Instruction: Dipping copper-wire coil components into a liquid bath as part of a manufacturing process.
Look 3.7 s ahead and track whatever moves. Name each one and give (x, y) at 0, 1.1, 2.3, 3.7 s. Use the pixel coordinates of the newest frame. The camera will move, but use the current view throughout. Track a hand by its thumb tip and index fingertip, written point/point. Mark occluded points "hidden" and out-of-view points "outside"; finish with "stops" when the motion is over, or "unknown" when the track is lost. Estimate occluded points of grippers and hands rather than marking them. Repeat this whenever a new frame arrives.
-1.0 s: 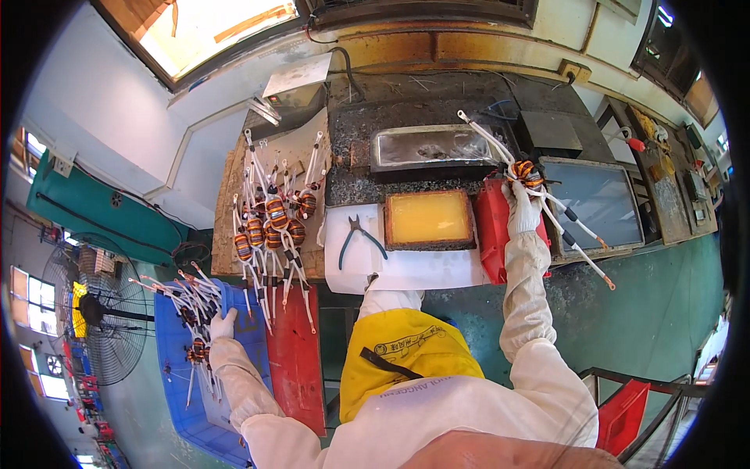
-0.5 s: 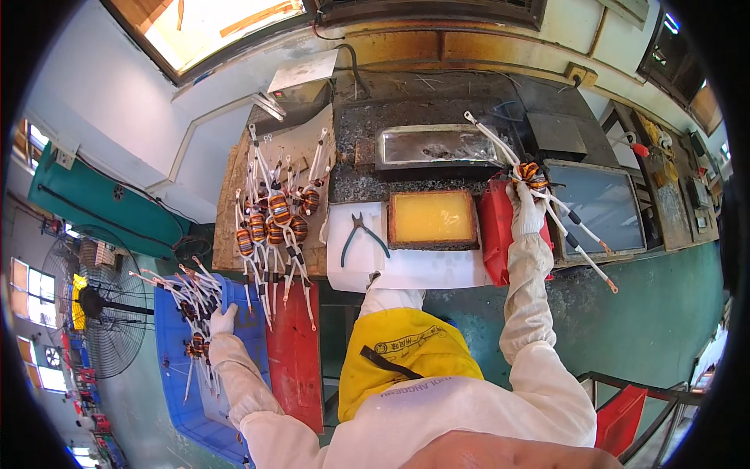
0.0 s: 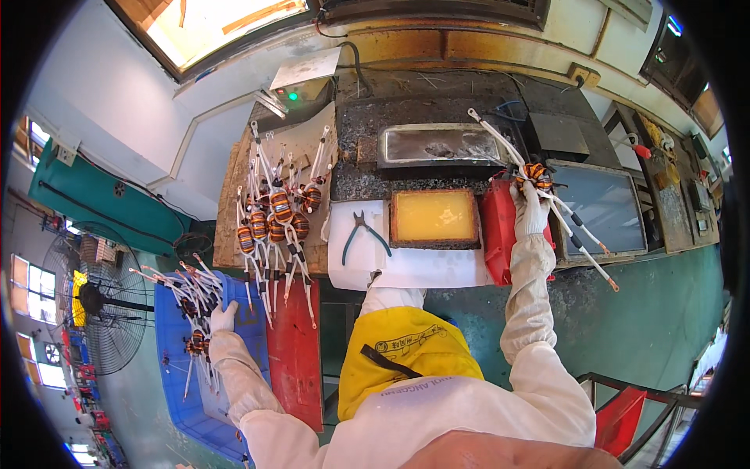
copper-wire coil with long white leads: (536, 177) (555, 197) (531, 258) (264, 220)
left hand: (234, 303)/(232, 301) (230, 297)/(222, 298) (520, 301)/(521, 276) (277, 238)/(272, 232)
right hand: (527, 183)/(535, 175) (554, 201)/(552, 192) (546, 277)/(526, 259) (542, 277)/(528, 273)

